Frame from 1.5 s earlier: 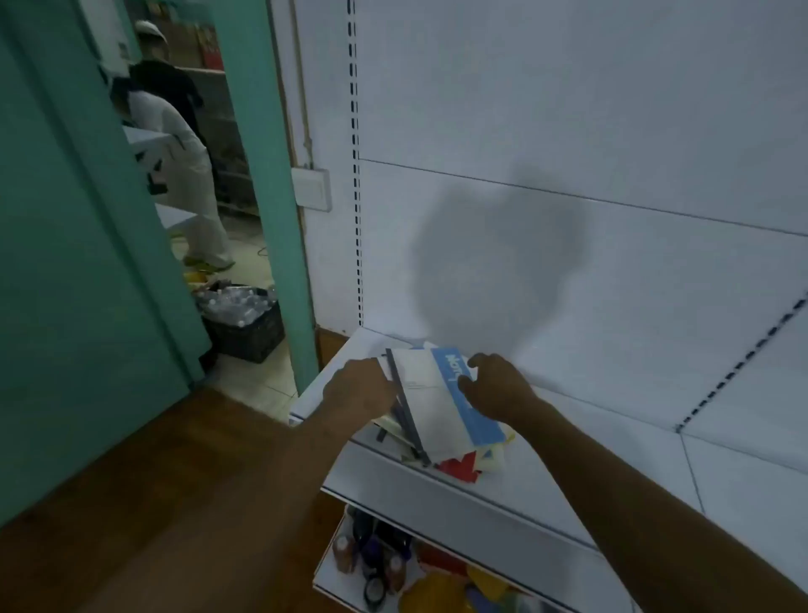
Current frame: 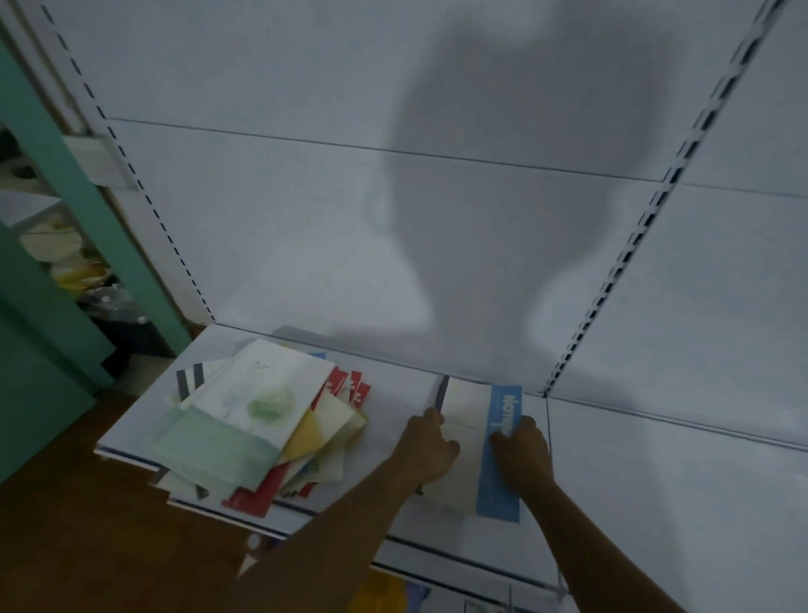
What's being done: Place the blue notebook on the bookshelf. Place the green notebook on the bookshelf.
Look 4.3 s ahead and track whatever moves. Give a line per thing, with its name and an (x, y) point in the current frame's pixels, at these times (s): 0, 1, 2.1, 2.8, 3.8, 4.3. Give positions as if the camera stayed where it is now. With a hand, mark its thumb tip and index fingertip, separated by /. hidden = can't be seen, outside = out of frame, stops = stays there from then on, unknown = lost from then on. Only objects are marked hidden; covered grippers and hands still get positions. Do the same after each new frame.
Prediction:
pale green notebook with round motif: (246, 412) (247, 416) (564, 449) (610, 478) stops
white notebook with yellow stripe: (300, 436) (300, 436) (300, 436) (300, 436) (176, 437) (456, 458)
left hand: (456, 439)/(440, 414) (208, 400)/(180, 383) (534, 465)/(515, 442) (586, 471)/(554, 450) (188, 413)/(172, 412) (439, 418)/(444, 375)
right hand: (498, 432)/(512, 431) (260, 404)/(281, 407) (593, 445)/(615, 444) (613, 458)/(655, 443) (257, 405)/(277, 401) (513, 418)/(525, 421)

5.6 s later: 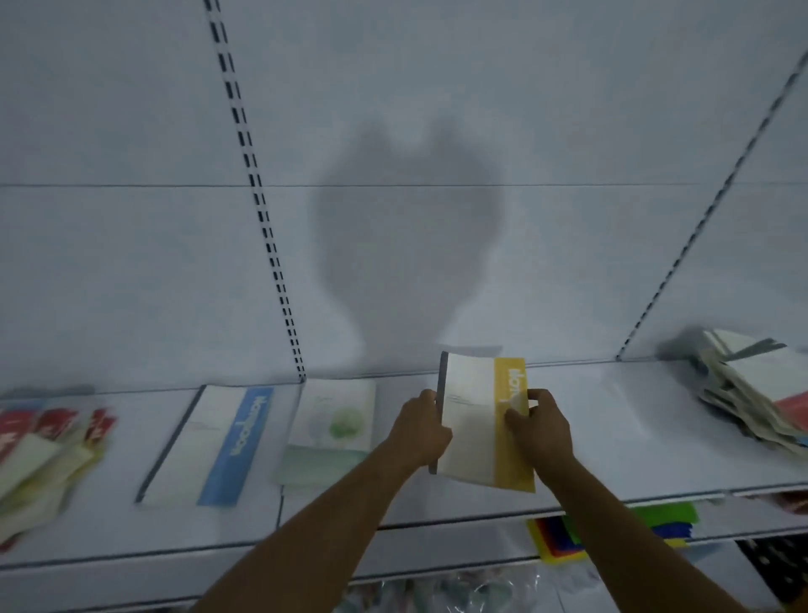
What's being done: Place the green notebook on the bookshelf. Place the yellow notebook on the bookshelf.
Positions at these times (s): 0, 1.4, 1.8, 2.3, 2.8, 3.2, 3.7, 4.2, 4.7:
white notebook with yellow stripe: (484, 421) hidden hidden hidden hidden (443, 428) stops
white notebook with red stripe: (13, 432) (13, 432) (13, 432) outside (47, 485) (45, 447) (371, 518) outside (711, 494)
left hand: (445, 428)/(438, 401) outside outside outside outside outside (181, 558)/(193, 542) outside (671, 466)/(659, 453)
right hand: (507, 408)/(521, 395) outside outside outside outside outside (328, 559)/(346, 542) outside (791, 491)/outside

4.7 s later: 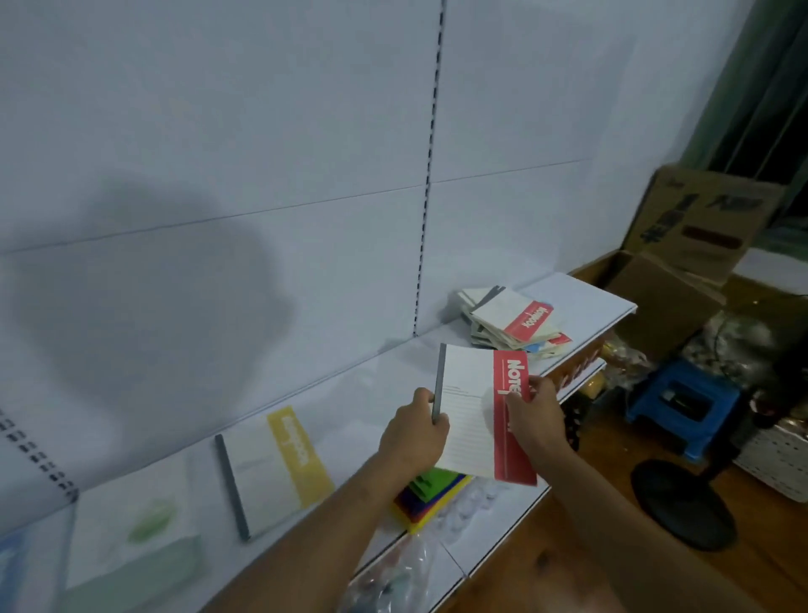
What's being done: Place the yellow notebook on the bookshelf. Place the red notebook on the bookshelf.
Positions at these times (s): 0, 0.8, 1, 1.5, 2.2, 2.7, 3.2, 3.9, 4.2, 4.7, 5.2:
white notebook with red stripe: (485, 412) (367, 417) (366, 416) (355, 411) stops
plain cream-white notebook: outside outside outside outside outside outside outside outside outside (506, 588) (593, 478)
left hand: (442, 407)/(435, 401) (356, 424)/(333, 427) (352, 423)/(333, 427) outside unknown
right hand: (509, 389)/(522, 378) (377, 396)/(379, 391) (374, 396)/(382, 387) (49, 514)/(55, 513) unknown

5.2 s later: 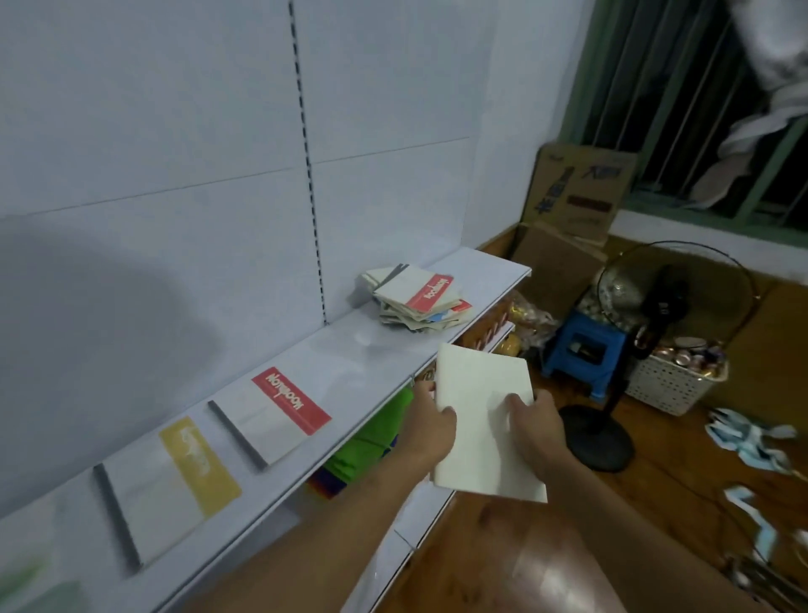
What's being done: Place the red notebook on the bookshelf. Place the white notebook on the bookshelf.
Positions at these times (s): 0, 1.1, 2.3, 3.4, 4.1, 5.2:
plain cream-white notebook: (487, 422) (339, 363) hidden hidden hidden hidden
left hand: (448, 405)/(440, 384) (333, 354)/(296, 362) unknown
right hand: (513, 392)/(531, 390) (344, 348)/(352, 338) unknown

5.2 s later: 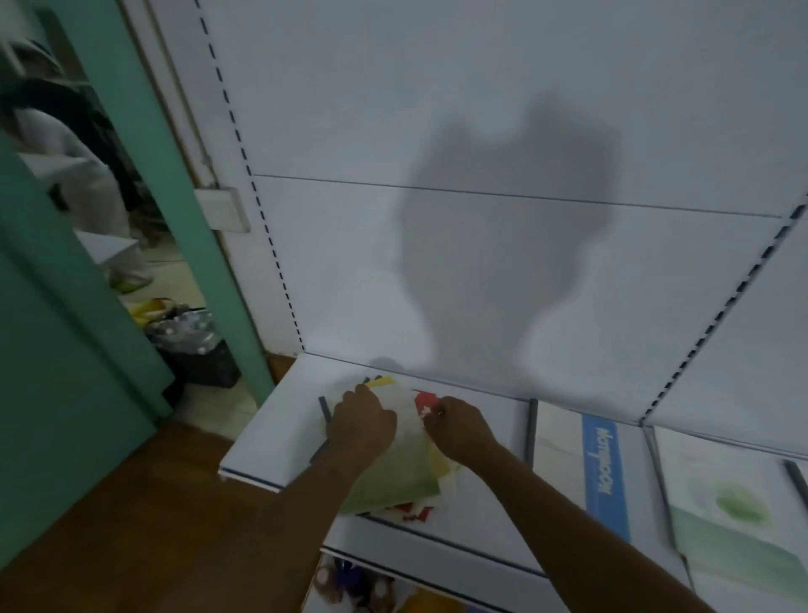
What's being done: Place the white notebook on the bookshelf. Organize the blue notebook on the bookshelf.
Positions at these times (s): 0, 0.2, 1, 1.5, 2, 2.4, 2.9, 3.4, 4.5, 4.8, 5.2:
green illustrated notebook: (391, 455) (376, 449) (490, 471) outside outside (776, 523) (730, 506) (711, 521) stops
white notebook with yellow stripe: (380, 382) (380, 382) (380, 382) (380, 382) (380, 382) (380, 382) (380, 382) (380, 382) (427, 411) (701, 440) hidden
left hand: (388, 406)/(366, 396) (354, 432)/(336, 433) (460, 439)/(450, 421) outside outside (762, 517)/(732, 498) (721, 491)/(663, 457) (543, 438)/(518, 435) (401, 430)/(383, 423) (668, 448)/(645, 426) outside
right hand: (431, 409)/(434, 412) (396, 432)/(412, 432) (519, 458)/(533, 467) outside outside outside (761, 498)/(779, 495) (565, 422)/(560, 419) (460, 412)/(471, 411) (772, 461)/(783, 468) unknown

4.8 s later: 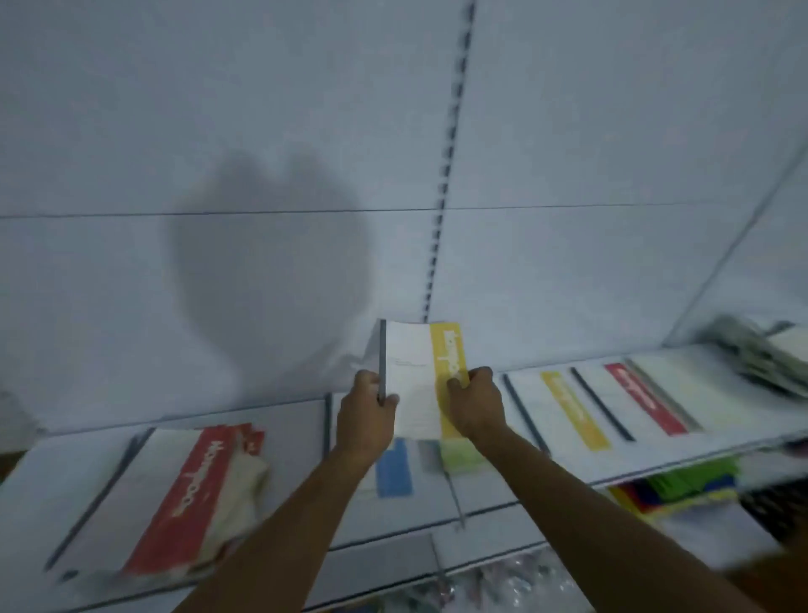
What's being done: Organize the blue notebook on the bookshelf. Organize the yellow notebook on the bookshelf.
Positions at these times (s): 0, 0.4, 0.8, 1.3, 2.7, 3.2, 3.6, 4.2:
white notebook with yellow stripe: (424, 380) outside outside outside (561, 407) hidden hidden hidden
left hand: (395, 396)/(380, 385) (802, 497)/(782, 467) outside outside (565, 447)/(536, 422) (432, 476)/(412, 482) outside outside
right hand: (456, 379)/(466, 381) outside outside outside (581, 413)/(586, 398) (423, 409)/(417, 411) outside outside

